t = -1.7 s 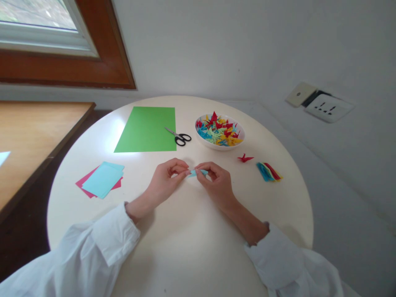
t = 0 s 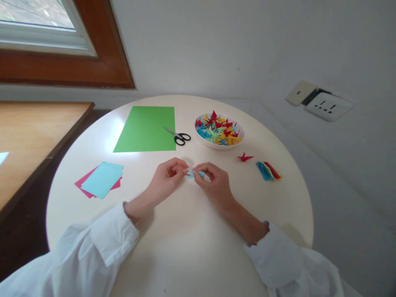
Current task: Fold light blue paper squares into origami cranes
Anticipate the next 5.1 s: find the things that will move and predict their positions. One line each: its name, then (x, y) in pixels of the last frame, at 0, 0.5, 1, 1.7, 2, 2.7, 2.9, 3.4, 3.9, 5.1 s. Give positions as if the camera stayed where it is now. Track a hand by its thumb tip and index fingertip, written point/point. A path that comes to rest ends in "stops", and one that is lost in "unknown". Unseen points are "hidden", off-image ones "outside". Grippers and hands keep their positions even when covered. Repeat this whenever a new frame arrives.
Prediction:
light blue folded origami paper: (196, 174) (196, 174) (195, 174) (190, 167) (188, 168) (185, 168) (184, 170) (183, 170) stops

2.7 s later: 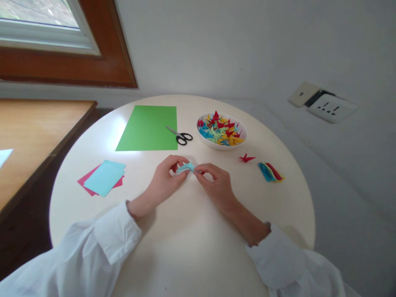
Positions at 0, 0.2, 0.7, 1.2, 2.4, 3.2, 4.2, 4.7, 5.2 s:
light blue folded origami paper: (187, 167) (186, 169) (185, 170) (185, 171) (184, 173) (184, 175) (186, 174) stops
left hand: (187, 170)/(188, 164) (188, 173)/(192, 166) (191, 170)/(191, 169) (188, 172)/(189, 172) (187, 174)/(192, 173) (187, 175)/(190, 177) stops
right hand: (196, 172)/(193, 172) (198, 174)/(194, 172) (195, 172)/(193, 171) (193, 173)/(196, 175) (194, 174)/(197, 176) (192, 173)/(197, 168) (195, 170)/(196, 165) (195, 170)/(196, 163) (193, 173)/(194, 167)

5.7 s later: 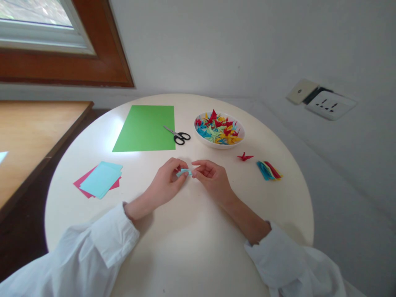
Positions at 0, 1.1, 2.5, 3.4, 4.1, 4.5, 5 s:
left hand: (185, 173)/(188, 171) (183, 172)/(187, 169) (184, 173)/(180, 173) (184, 173)/(183, 172) (181, 171)/(182, 167) (180, 170)/(179, 166) (176, 169)/(176, 164)
right hand: (192, 172)/(192, 165) (189, 168)/(188, 166) (184, 175)/(183, 175) (179, 179)/(185, 171) (183, 175)/(187, 167) (185, 173)/(188, 166) (188, 170)/(190, 164)

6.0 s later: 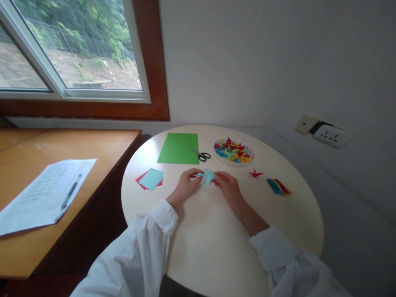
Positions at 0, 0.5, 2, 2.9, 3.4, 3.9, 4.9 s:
right hand: (214, 176)/(214, 174) (213, 175)/(212, 175) (209, 183)/(207, 176) (211, 180)/(209, 179) (213, 178)/(211, 177) (212, 178)/(210, 178) (209, 180)/(208, 178)

